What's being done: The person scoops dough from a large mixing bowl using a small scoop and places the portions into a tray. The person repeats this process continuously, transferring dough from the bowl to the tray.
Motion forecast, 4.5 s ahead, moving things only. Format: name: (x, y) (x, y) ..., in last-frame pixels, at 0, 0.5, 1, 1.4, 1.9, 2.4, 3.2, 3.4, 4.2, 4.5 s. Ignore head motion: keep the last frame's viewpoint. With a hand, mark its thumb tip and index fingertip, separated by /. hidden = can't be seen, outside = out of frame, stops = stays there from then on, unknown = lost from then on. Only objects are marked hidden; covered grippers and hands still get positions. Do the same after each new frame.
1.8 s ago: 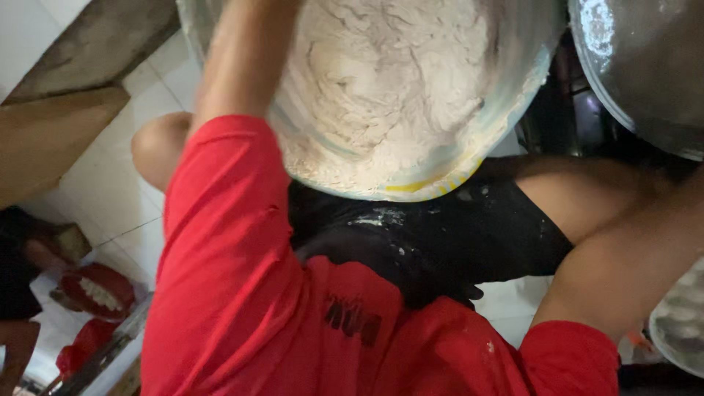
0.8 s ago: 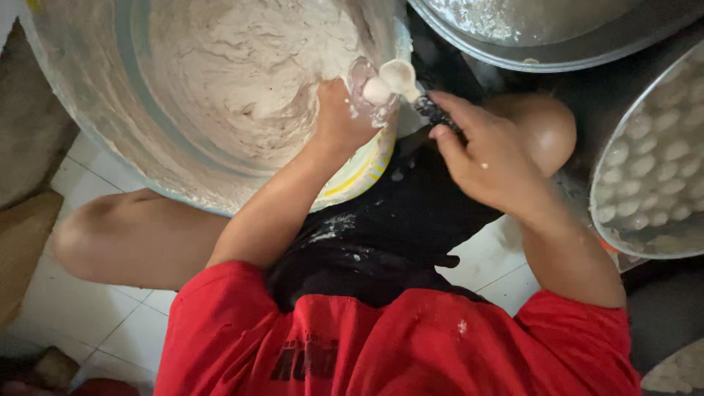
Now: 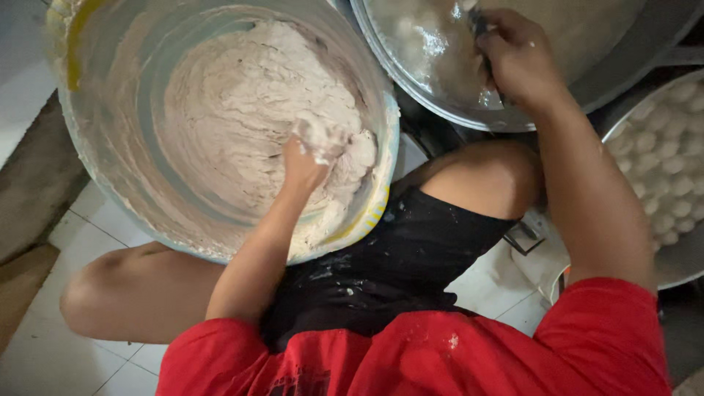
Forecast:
small white scoop with black handle: (479, 26) (517, 8) (395, 131) (492, 41) (399, 131) (477, 39) (384, 124) (407, 76) (427, 75) (376, 109)
mass of pale sticky dough: (269, 116) (261, 116) (254, 128) (254, 128) (253, 128) (252, 123) (251, 132) (259, 126) (243, 119) (240, 122)
left hand: (336, 135)/(317, 129) (372, 116)/(360, 125) (386, 121)/(374, 110) (370, 120)/(351, 127) (385, 127)/(370, 119) (370, 125)/(353, 123) (365, 122)/(352, 113) (314, 98)/(291, 80) (367, 90)/(353, 89) (370, 99)/(361, 95)
right hand: (485, 42)/(477, 22) (506, 2)/outside (415, 150)/(409, 126) (504, 65)/(503, 34) (417, 153)/(410, 125) (483, 68)/(481, 34) (402, 142)/(393, 121) (427, 93)/(417, 73) (449, 90)/(439, 73) (394, 123)/(388, 104)

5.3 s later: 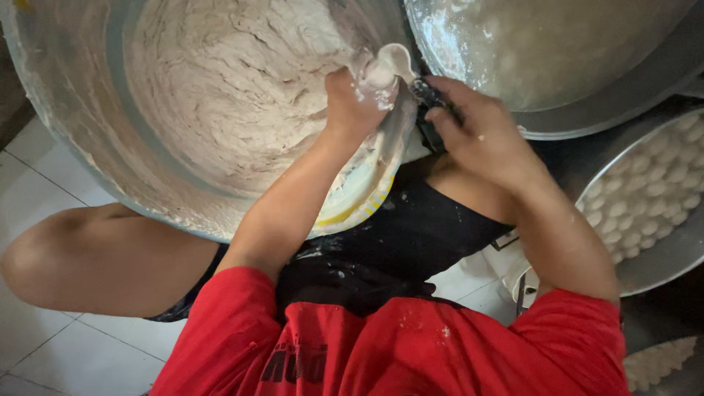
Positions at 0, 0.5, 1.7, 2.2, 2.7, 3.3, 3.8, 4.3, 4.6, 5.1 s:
small white scoop with black handle: (418, 86) outside outside (442, 102) (458, 100) (435, 114) (453, 98) (444, 111) (419, 130) (573, 60)
mass of pale sticky dough: (236, 77) (243, 77) (251, 88) (243, 86) (241, 79) (242, 81) (235, 84) (240, 90) (237, 90) (259, 78)
left hand: (393, 73)/(381, 65) (384, 82)/(365, 80) (339, 9)/outside (398, 90)/(384, 86) (390, 92)/(371, 88) (402, 101)/(391, 95) (379, 101)/(363, 98) (400, 107)/(389, 101) (403, 120)/(395, 108) (169, 88)/(155, 92)
right hand: (437, 112)/(433, 80) (487, 24)/outside (571, 32)/outside (470, 119)/(466, 101) (479, 125)/(477, 96) (455, 139)/(457, 110) (459, 130)/(464, 96) (461, 136)/(467, 105) (431, 155)/(429, 125) (565, 87)/(571, 60)

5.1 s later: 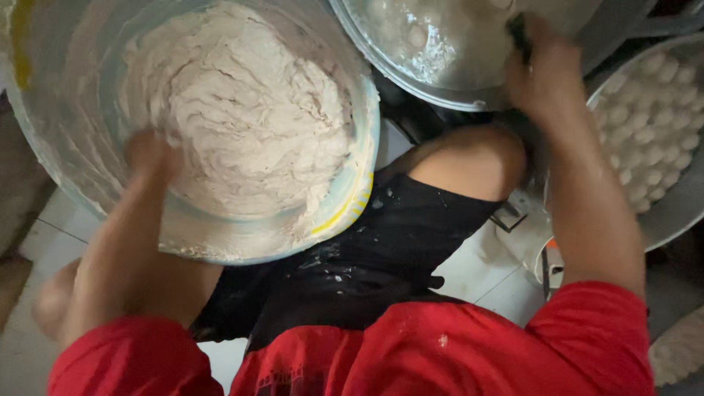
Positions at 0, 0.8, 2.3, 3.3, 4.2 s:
small white scoop with black handle: (516, 27) (422, 129) (413, 139) (387, 138) (503, 27)
mass of pale sticky dough: (244, 110) (238, 115) (238, 123) (236, 126) (240, 112)
left hand: (165, 135)/(154, 140) (379, 123)/(360, 126) (365, 128)/(345, 129) (372, 134)/(358, 124) (367, 100)/(353, 110)
right hand: (516, 53)/(515, 28) (450, 140)/(443, 127) (430, 162)/(421, 135) (403, 159)/(392, 133) (507, 58)/(503, 40)

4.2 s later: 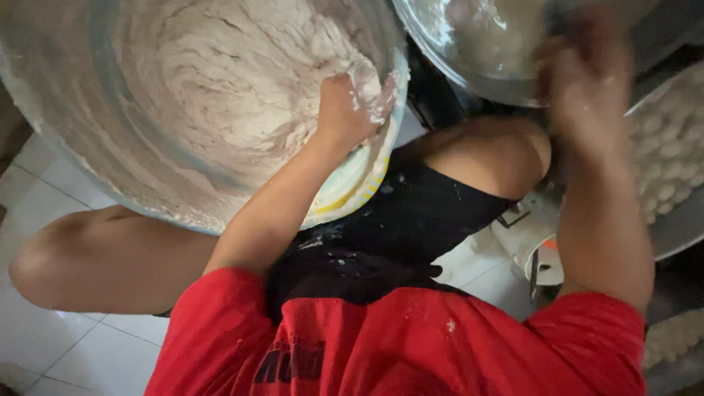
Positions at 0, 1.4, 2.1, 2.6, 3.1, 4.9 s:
small white scoop with black handle: (557, 18) (415, 98) outside (398, 109) outside hidden
mass of pale sticky dough: (251, 77) (247, 80) (238, 75) (236, 74) (252, 89) (248, 84)
left hand: (391, 81)/(374, 89) (397, 87)/(386, 80) (371, 81)/(360, 86) (379, 96)/(370, 85) (235, 65)/(209, 64) (353, 113)/(356, 102)
right hand: (555, 54)/(553, 32) (428, 127)/(424, 91) outside (410, 130)/(406, 95) (450, 29)/outside outside

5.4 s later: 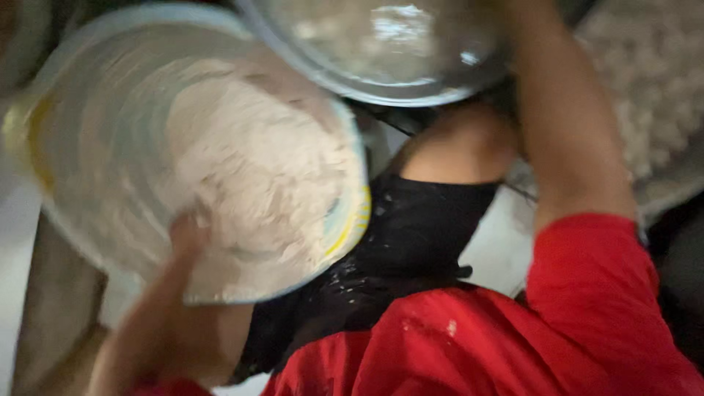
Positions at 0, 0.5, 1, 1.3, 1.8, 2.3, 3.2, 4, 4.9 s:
small white scoop with black handle: hidden hidden (366, 158) (412, 108) (387, 148) (387, 134) (373, 144) (441, 55) (368, 139)
mass of pale sticky dough: (259, 171) (249, 136) (234, 168) (237, 163) (236, 172) (254, 173) (235, 173) (232, 165) (233, 162)
left hand: (201, 207)/(181, 202) (329, 162)/(308, 150) (358, 153)/(350, 149) (333, 144)/(313, 160) (357, 143)/(341, 147) (293, 151)/(262, 139) (356, 141)/(344, 141) (329, 134)/(324, 137) (346, 136)/(333, 133)

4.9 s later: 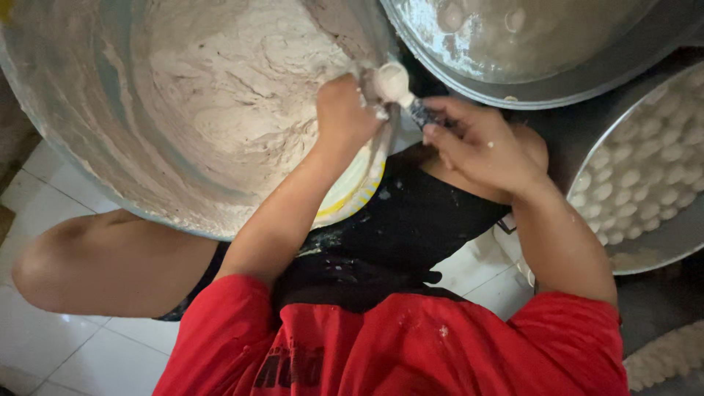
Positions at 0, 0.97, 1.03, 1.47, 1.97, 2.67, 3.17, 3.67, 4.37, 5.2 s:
small white scoop with black handle: (412, 106) (385, 109) (385, 107) outside outside outside (413, 32) (380, 29) outside outside
mass of pale sticky dough: (248, 79) (237, 91) (237, 93) (256, 85) (237, 76) (236, 71) (233, 80) (249, 83) (238, 73) (238, 76)
left hand: (383, 95)/(369, 87) (375, 101)/(367, 95) (371, 102)/(361, 93) (303, 46)/(279, 50) (367, 60)/(358, 60) (365, 60)/(347, 67) (363, 49)/(353, 53) (311, 37)/(287, 21) (355, 51)/(345, 58) (357, 52)/(342, 58)
right hand: (426, 133)/(417, 106) (405, 130)/(396, 102) (404, 129)/(392, 104) outside outside (455, 34)/outside (444, 51)/(441, 30) (406, 54)/(396, 31) outside outside

